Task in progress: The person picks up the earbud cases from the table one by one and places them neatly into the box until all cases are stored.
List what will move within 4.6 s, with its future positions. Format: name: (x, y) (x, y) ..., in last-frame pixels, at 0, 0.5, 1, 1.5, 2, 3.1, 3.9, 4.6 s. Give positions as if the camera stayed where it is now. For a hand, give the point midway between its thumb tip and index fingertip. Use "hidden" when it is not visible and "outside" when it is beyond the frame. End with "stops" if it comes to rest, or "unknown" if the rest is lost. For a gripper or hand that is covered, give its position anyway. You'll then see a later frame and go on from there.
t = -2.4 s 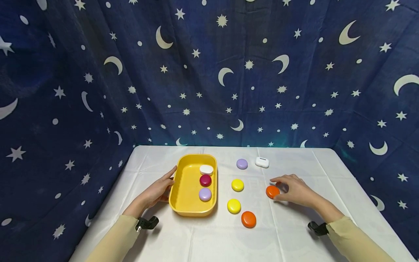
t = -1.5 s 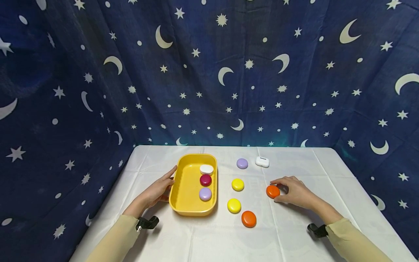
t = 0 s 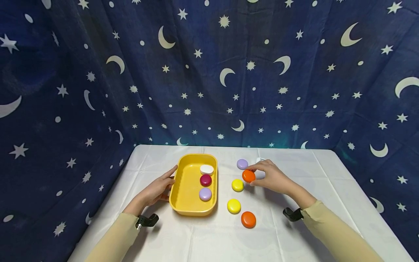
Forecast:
round orange earbud case: (249, 176) (225, 172) (209, 173) (199, 179) (195, 182) (193, 187) stops
right hand: (250, 178) (226, 173) (210, 175) (199, 182) (196, 184) (207, 173) (243, 166) (265, 158)

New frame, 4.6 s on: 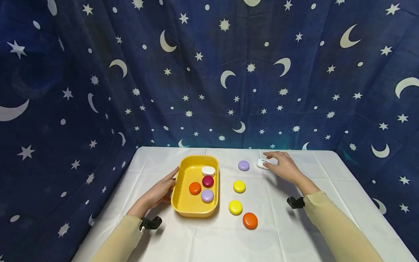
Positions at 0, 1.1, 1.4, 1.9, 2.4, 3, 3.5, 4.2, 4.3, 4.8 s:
white rectangular earbud case: (263, 164) (263, 163) (263, 163) (262, 164) (262, 163) (241, 157) (213, 165) (198, 172) (196, 173) (194, 175)
right hand: (266, 159) (266, 163) (266, 164) (266, 165) (264, 164) (243, 158) (216, 167) (199, 175) (197, 175) (198, 172)

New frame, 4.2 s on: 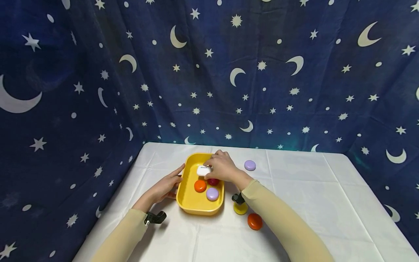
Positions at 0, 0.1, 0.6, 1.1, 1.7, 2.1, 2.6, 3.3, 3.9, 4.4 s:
right hand: (205, 173) (203, 173) (204, 170) (207, 167) (220, 163) (232, 168) (244, 186) (254, 213) (257, 225) (257, 225)

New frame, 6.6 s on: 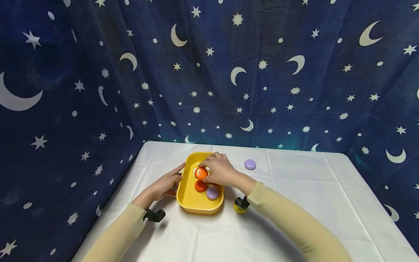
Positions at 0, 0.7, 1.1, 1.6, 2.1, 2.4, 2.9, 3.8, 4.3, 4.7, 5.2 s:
round orange earbud case: (201, 173) (193, 177) (192, 181) stops
right hand: (202, 175) (194, 176) (196, 172) (203, 170) (219, 168) (230, 170) (243, 181) (247, 187) (247, 187) (247, 187) (246, 182)

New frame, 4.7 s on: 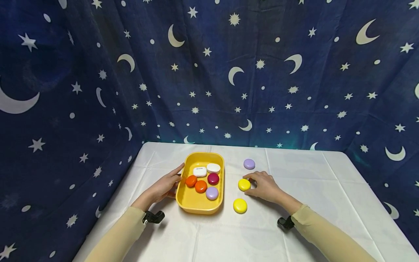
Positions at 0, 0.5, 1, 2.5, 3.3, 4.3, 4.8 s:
round yellow earbud case: (244, 185) (243, 179) (231, 172) (194, 188) (189, 201) stops
right hand: (246, 187) (245, 181) (232, 173) (195, 190) (199, 184) (227, 175) (236, 182)

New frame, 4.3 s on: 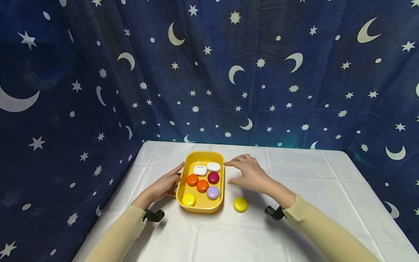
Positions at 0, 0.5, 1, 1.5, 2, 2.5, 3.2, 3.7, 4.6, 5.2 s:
round yellow earbud case: (240, 205) (240, 205) (240, 205) (240, 205) (240, 204) (240, 204) (241, 197) (239, 184) (205, 176) (195, 182)
right hand: (227, 174) (236, 181) (239, 192) (240, 203) (241, 207) (241, 207) (242, 200) (240, 186) (206, 178) (196, 184)

